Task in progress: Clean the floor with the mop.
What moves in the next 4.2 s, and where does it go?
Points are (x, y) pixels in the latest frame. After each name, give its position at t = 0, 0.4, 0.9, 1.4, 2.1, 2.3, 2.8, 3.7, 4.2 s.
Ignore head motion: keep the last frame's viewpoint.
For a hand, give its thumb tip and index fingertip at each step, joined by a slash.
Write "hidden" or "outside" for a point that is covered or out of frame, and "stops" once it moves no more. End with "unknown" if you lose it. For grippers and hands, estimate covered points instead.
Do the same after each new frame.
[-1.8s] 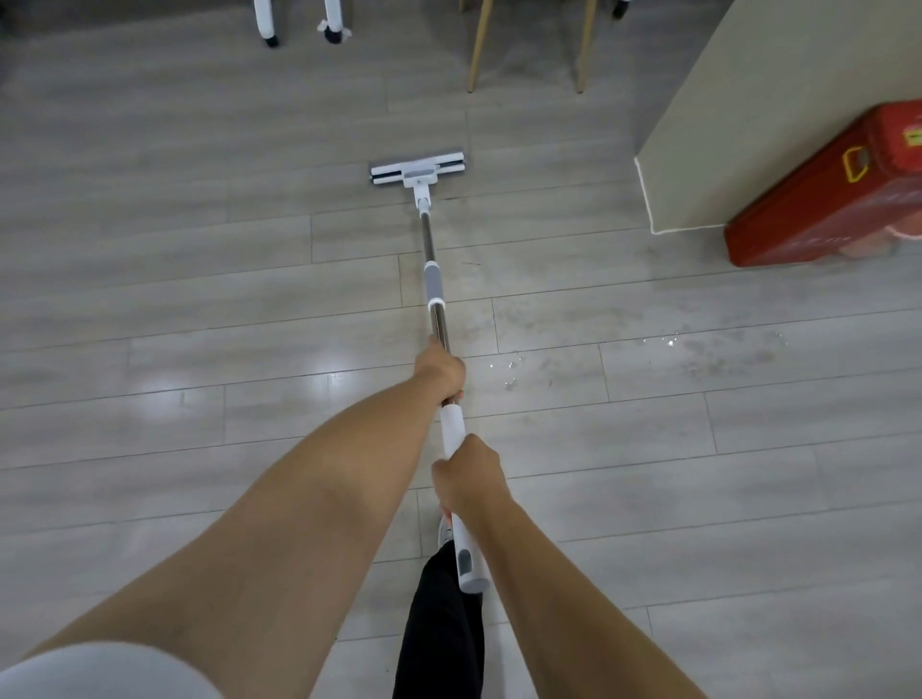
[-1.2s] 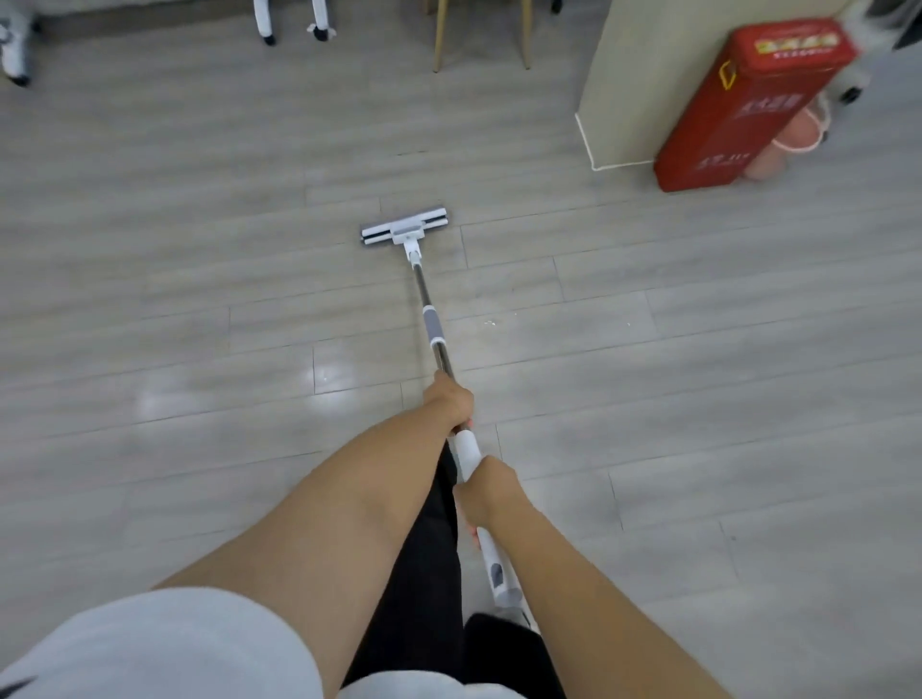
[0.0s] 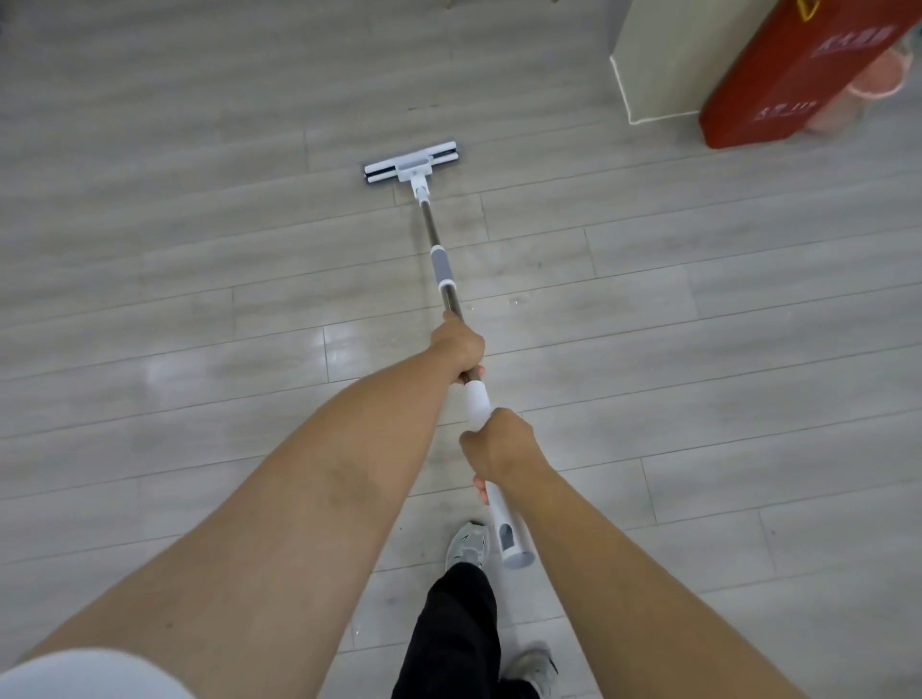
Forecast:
white sponge mop with metal handle: (448, 287) (464, 353) (548, 698) outside (497, 646) (506, 684) outside outside outside
left hand: (465, 346)/(456, 320) (481, 411)/(461, 371) outside/(537, 669) outside (504, 679)/(492, 616) outside/(493, 644) outside outside outside
right hand: (481, 442)/(479, 440) (487, 512)/(494, 542) outside outside outside outside outside outside outside

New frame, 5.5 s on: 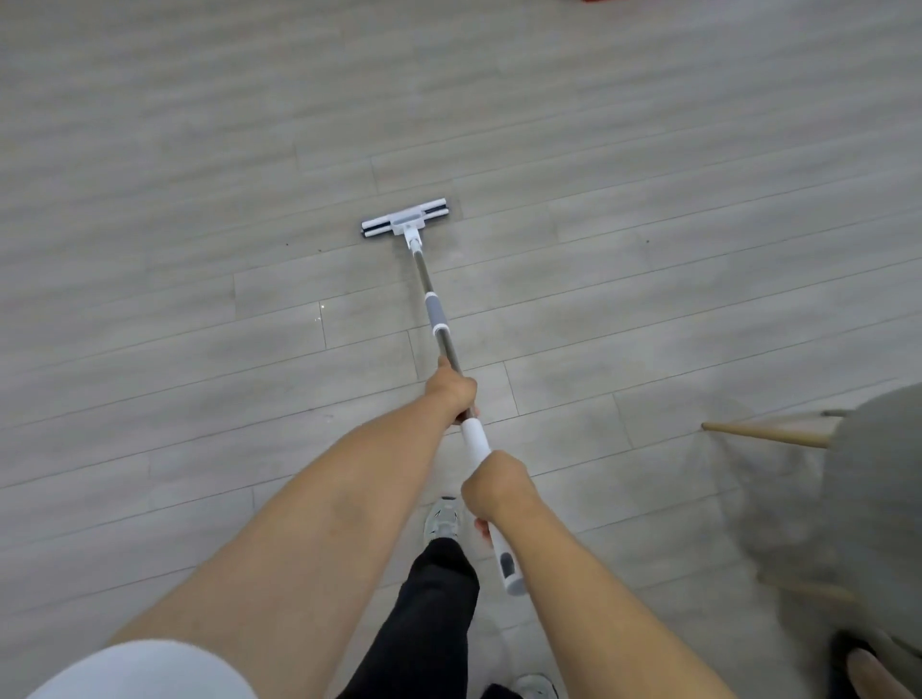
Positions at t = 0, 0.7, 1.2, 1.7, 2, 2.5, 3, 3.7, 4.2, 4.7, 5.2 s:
white sponge mop with metal handle: (441, 331) (493, 158) (521, 89) outside outside outside outside outside outside outside outside
left hand: (459, 390)/(452, 366) (531, 216)/(527, 220) (537, 148)/(525, 159) outside/(529, 1) outside outside outside outside outside outside outside
right hand: (485, 496)/(486, 485) (588, 217)/(572, 212) (657, 95)/(647, 111) outside outside outside outside outside outside outside outside

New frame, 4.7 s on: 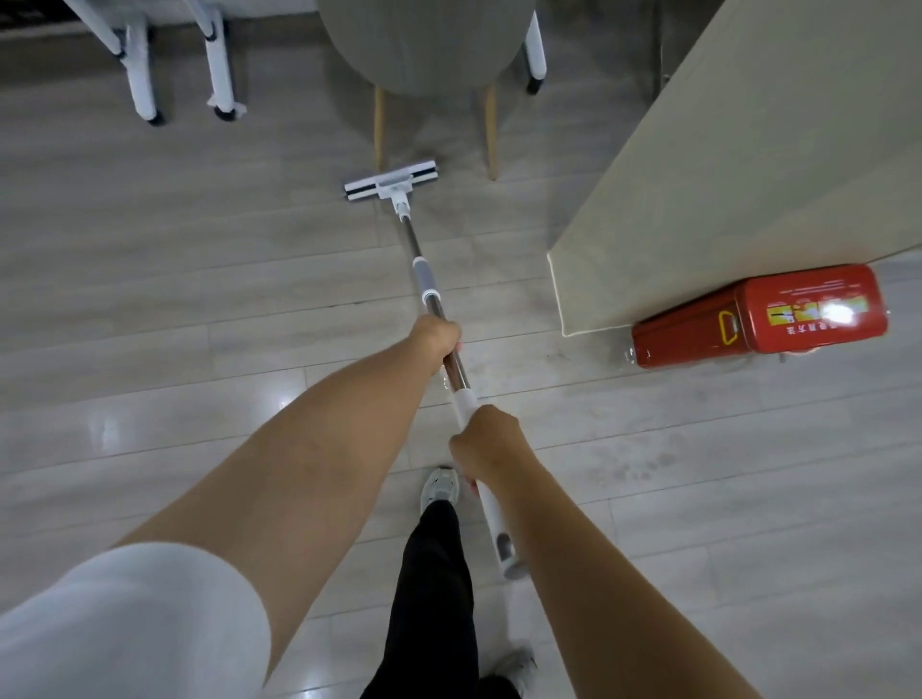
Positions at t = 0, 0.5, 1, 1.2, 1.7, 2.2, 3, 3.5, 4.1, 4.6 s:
white sponge mop with metal handle: (432, 298) (458, 446) outside (529, 698) (452, 547) (474, 637) outside outside outside outside
left hand: (450, 341)/(453, 337) (470, 478)/(467, 469) outside outside/(528, 682) (453, 567)/(455, 548) (485, 683)/(471, 632) outside outside outside outside
right hand: (473, 446)/(472, 437) (489, 589)/(478, 595) outside outside outside outside outside outside outside outside

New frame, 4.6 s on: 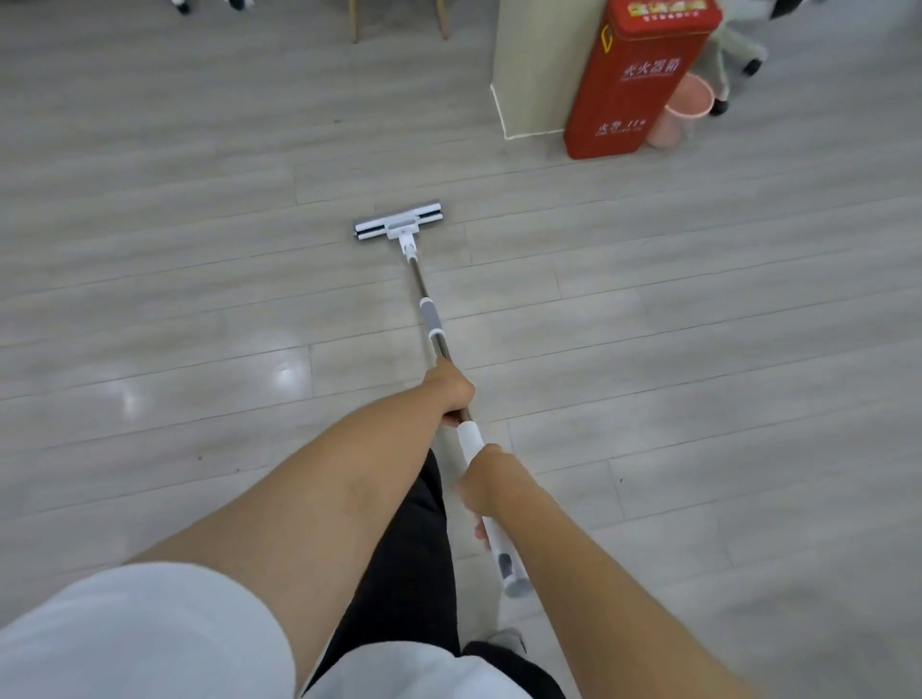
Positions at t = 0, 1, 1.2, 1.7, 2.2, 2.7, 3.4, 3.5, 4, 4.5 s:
white sponge mop with metal handle: (436, 336) (417, 349) (419, 339) (466, 476) outside (479, 674) (447, 602) (457, 629) outside outside
left hand: (460, 392)/(451, 377) (430, 407)/(423, 396) (432, 396)/(425, 385) (489, 527)/(477, 504) outside outside/(484, 683) (467, 647)/(460, 613) (478, 675)/(468, 636) outside outside
right hand: (474, 487)/(485, 467) (433, 520)/(442, 509) (441, 498)/(447, 488) (519, 684)/(527, 643) outside outside outside outside outside outside

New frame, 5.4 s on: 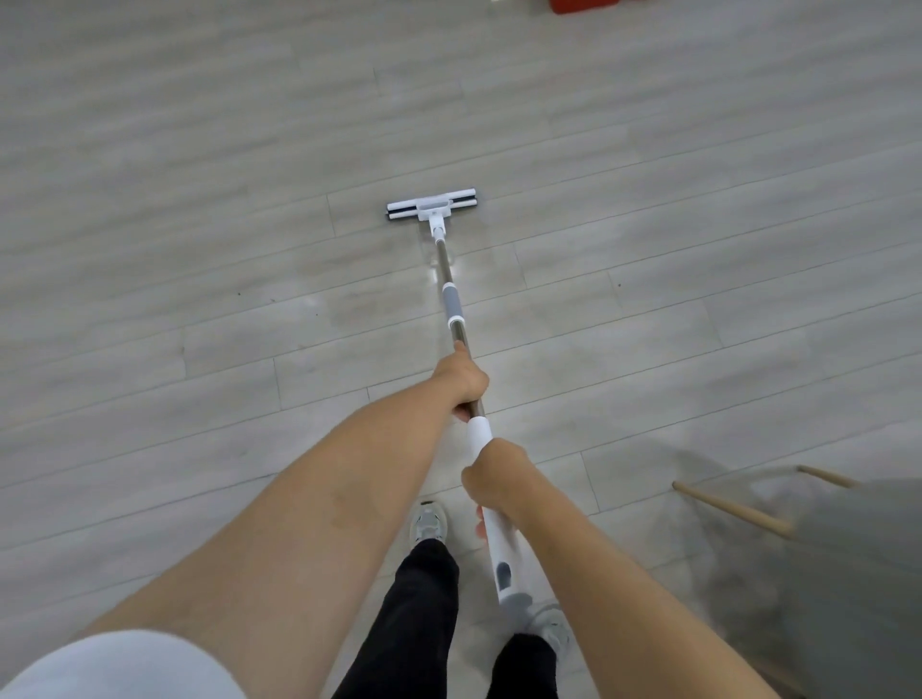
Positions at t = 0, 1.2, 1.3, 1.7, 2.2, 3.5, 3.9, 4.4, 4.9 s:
white sponge mop with metal handle: (457, 323) (475, 626) (484, 667) (500, 682) (486, 644) (105, 436) (157, 428) (388, 424) (511, 492)
left hand: (470, 381)/(461, 345) (504, 658)/(485, 597) (510, 683)/(487, 625) outside/(519, 676) (517, 661)/(517, 645) (208, 443)/(201, 443) (244, 428)/(245, 426) (452, 429)/(447, 429) (568, 513)/(551, 501)
right hand: (478, 481)/(484, 472) outside outside outside outside (197, 534)/(184, 533) (250, 514)/(232, 511) (529, 518)/(522, 496) (680, 658)/(665, 622)

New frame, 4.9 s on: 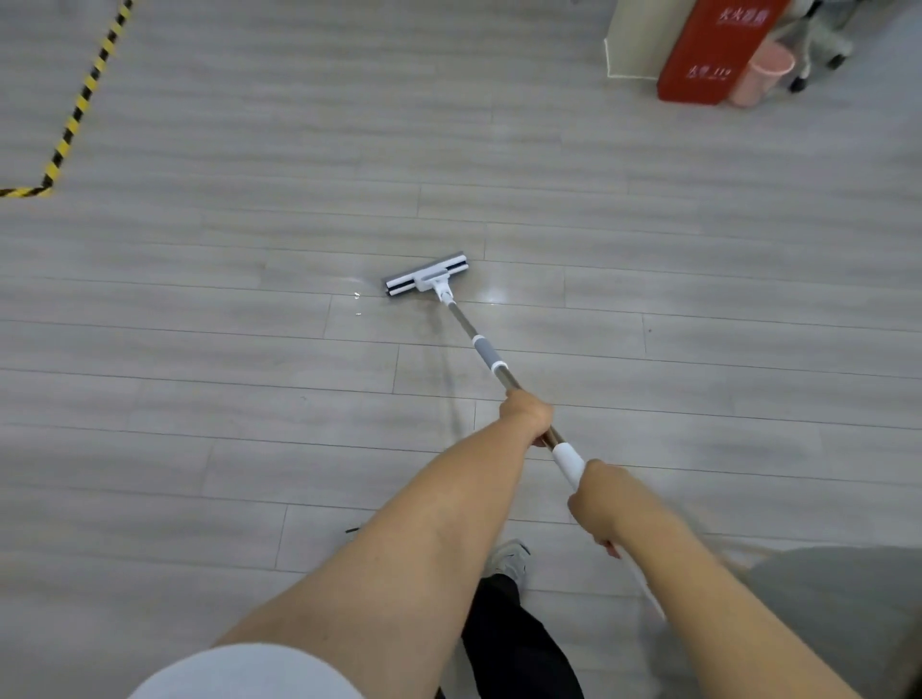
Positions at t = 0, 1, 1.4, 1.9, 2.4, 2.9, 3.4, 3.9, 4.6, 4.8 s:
white sponge mop with metal handle: (500, 369) (349, 525) (307, 648) (298, 493) (283, 397) (224, 544) outside outside (122, 468) (118, 450)
left hand: (539, 412)/(528, 407) (375, 583)/(375, 571) outside/(342, 677) (327, 544)/(328, 530) (302, 451)/(306, 432) (242, 609)/(253, 567) outside outside/(164, 694) (148, 516)/(172, 480) (142, 497)/(168, 464)
right hand: (591, 501)/(589, 486) outside outside (270, 694)/(302, 663) (238, 553)/(265, 536) outside outside outside outside/(29, 631) outside/(30, 601)

